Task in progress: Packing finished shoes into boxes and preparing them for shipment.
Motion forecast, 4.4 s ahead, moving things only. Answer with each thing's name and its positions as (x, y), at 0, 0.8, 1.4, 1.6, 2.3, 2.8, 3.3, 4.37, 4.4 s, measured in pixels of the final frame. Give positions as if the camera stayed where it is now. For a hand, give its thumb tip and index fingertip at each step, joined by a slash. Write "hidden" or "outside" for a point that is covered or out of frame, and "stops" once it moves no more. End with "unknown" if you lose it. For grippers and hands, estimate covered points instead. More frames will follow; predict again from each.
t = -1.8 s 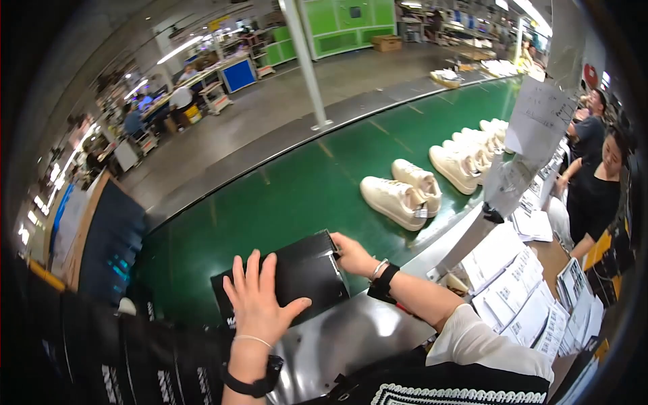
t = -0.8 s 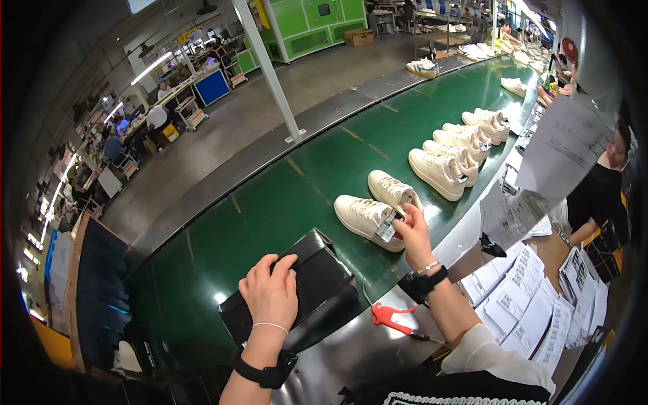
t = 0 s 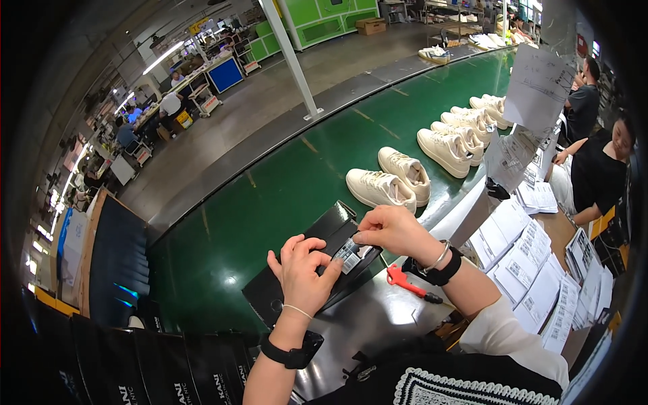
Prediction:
black Karl Kani shoe box: (309, 268) (296, 271) (272, 258) (302, 237) (304, 244) (283, 249) stops
cream sneaker: (381, 192) (381, 192) (381, 192) (365, 202) (356, 188) (284, 247) (287, 276) (279, 302) (279, 302)
cream sneaker: (405, 174) (405, 174) (405, 174) (391, 176) (383, 163) (310, 212) (286, 240) (269, 242) (269, 242)
barcode label sticker: (351, 254) (329, 262) (294, 236) hidden hidden hidden hidden hidden hidden
left hand: (340, 264)/(329, 271) (293, 257)/(284, 248) (264, 246)/(249, 235) (316, 265)/(317, 253) (324, 303)/(305, 281) (301, 270)/(278, 261) (296, 292)/(272, 281) (305, 344)/(289, 332) (303, 345)/(288, 333)
right hand: (358, 238)/(364, 232) (326, 310)/(312, 286) (407, 233)/(408, 213) (394, 212)/(398, 205) (393, 200)/(396, 200) (330, 252)/(335, 244) (315, 270)/(310, 257) (321, 323)/(313, 318) (320, 323)/(312, 318)

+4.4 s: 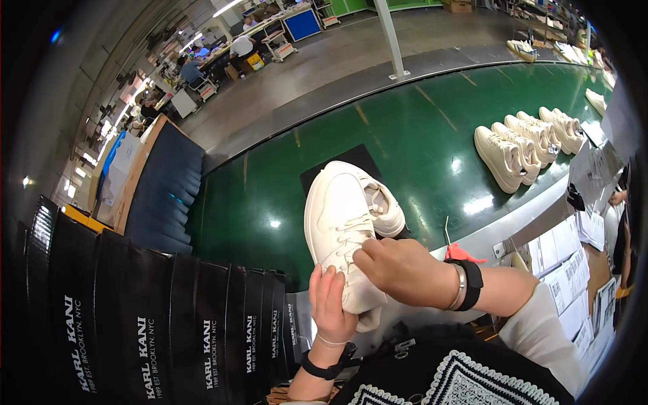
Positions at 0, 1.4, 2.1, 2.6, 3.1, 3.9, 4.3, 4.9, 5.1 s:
black Karl Kani shoe box: hidden hidden (60, 328) (207, 173) (392, 82) (413, 181) (406, 179) (393, 183) (391, 182)
cream sneaker: (341, 238) (316, 218) (295, 190) stops
barcode label sticker: hidden hidden hidden hidden (496, 188) (477, 168) (451, 177) (437, 181) (433, 181)
left hand: (348, 291)/(340, 274) (305, 233)/(295, 218) (136, 385)/(102, 393) unknown
right hand: (376, 270)/(371, 262) (380, 287)/(374, 269) (411, 261)/(409, 255) (463, 200)/(462, 195) (504, 188)/(511, 195) (492, 162)/(492, 159) (466, 168)/(467, 166) (448, 168)/(454, 168) (445, 172)/(451, 167)

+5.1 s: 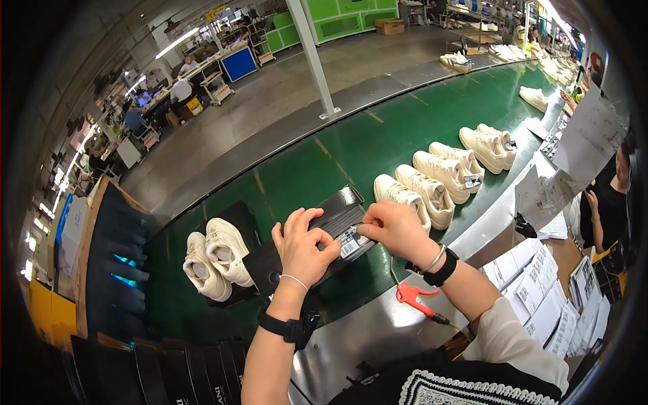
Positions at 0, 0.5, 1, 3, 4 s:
black Karl Kani shoe box: (309, 248) (304, 253) (286, 257) (259, 245) (259, 245)
black Karl Kani shoe box: hidden hidden hidden (167, 180) (386, 215)
pair of cream sneakers: (414, 199) (414, 199) (405, 208) (309, 226) (309, 226)
barcode label sticker: (351, 242) (354, 234) (317, 248) hidden hidden
barcode label sticker: (473, 180) (473, 180) (473, 180) (473, 180) (449, 182)
left hand: (336, 246)/(327, 251) (318, 242)/(306, 215) (291, 240)/(281, 227) unknown
right hand: (363, 230)/(369, 223) (342, 276)/(333, 240) (425, 243)/(422, 226) (440, 219)/(449, 211) (457, 179)/(458, 173)

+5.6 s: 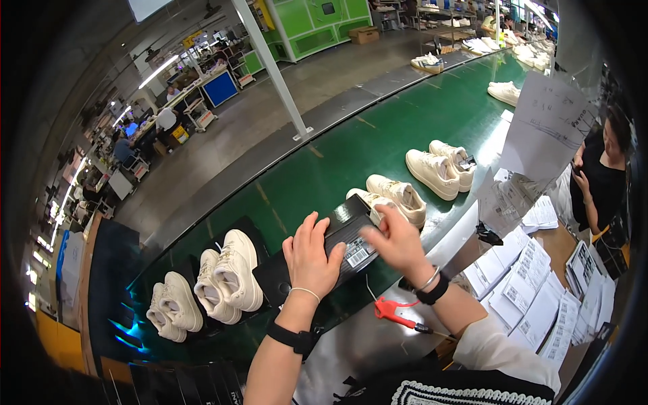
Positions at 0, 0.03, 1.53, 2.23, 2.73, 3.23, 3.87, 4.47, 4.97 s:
black Karl Kani shoe box: (319, 255) (318, 255) (272, 247) stops
black Karl Kani shoe box: hidden hidden hidden outside outside outside outside outside (178, 251)
pair of cream sneakers: (388, 202) (388, 202) (372, 217) (260, 237) (262, 245) stops
left hand: (346, 251)/(325, 226) (347, 252)/(324, 223) (305, 340)/(297, 332) (308, 363)/(300, 354) (322, 363)/(313, 355) (317, 382)/(308, 375) outside unknown
right hand: (368, 231)/(379, 210) (364, 234)/(377, 210) (393, 237)/(388, 238) (279, 258)/(267, 251) (288, 385)/(277, 381) outside (473, 393)/(466, 396) (542, 282)/(534, 285) (451, 247)/(440, 248)

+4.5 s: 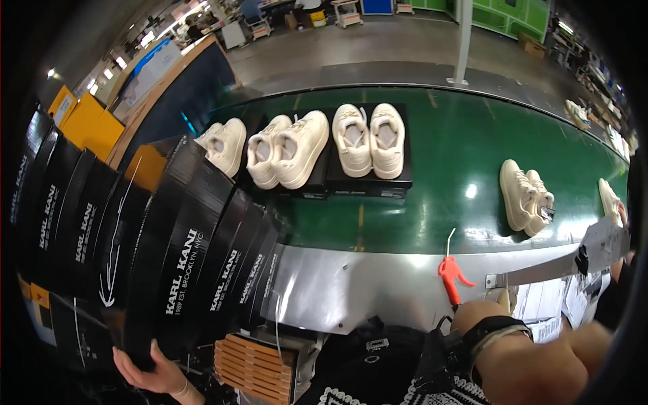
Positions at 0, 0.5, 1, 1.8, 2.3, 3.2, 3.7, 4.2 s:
black Karl Kani shoe box: (162, 253) (287, 92) (429, 183) (449, 196) (434, 205) (415, 199) (401, 178) (412, 176)
barcode label sticker: (547, 214) (547, 214) (547, 214) (547, 214) (547, 214) (547, 214) (547, 214) (520, 225)
left hand: (144, 341)/(118, 353) (170, 237)/(132, 238) (466, 161)/(464, 145) (484, 180)/(490, 154) (486, 214)/(483, 209) (461, 183)/(457, 167) (442, 150)/(441, 134) (449, 147)/(447, 132)
right hand: (591, 316)/(588, 311) (537, 245)/(528, 239) (556, 241)/(548, 239) (527, 238)/(542, 217) (499, 214)/(505, 200) (519, 214)/(520, 203) (489, 227)/(496, 219) (518, 235)/(530, 239)

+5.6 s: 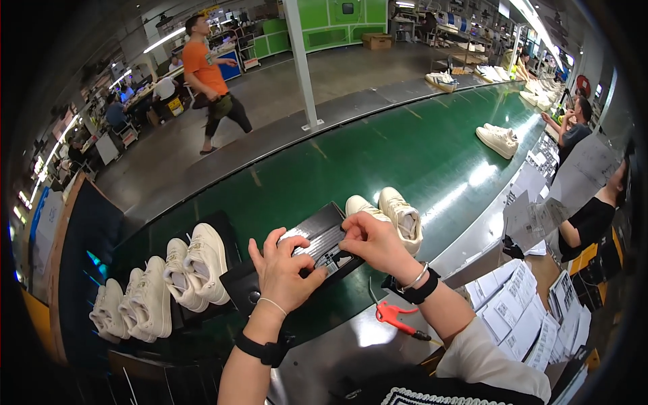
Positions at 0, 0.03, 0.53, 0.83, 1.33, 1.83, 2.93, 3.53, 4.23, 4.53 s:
black Karl Kani shoe box: (296, 265) (296, 266) (284, 262) (281, 264) (269, 269) (294, 297) (262, 265) stops
pair of cream sneakers: (386, 218) (386, 218) (386, 218) (386, 218) (386, 218) (369, 232) (254, 270) stops
barcode label sticker: (333, 258) (333, 259) (322, 256) (319, 258) (299, 268) hidden hidden hidden hidden hidden
left hand: (322, 274)/(308, 274) (321, 273)/(307, 274) (313, 271)/(299, 270) (308, 270)/(293, 270) (286, 262)/(269, 234) (332, 351)/(338, 340) outside outside outside outside
right hand: (344, 245)/(347, 231) (344, 244)/(346, 230) (336, 242)/(338, 228) (332, 243)/(334, 231) (312, 290)/(302, 248) (388, 263)/(380, 250) (307, 392)/(282, 399) outside outside outside

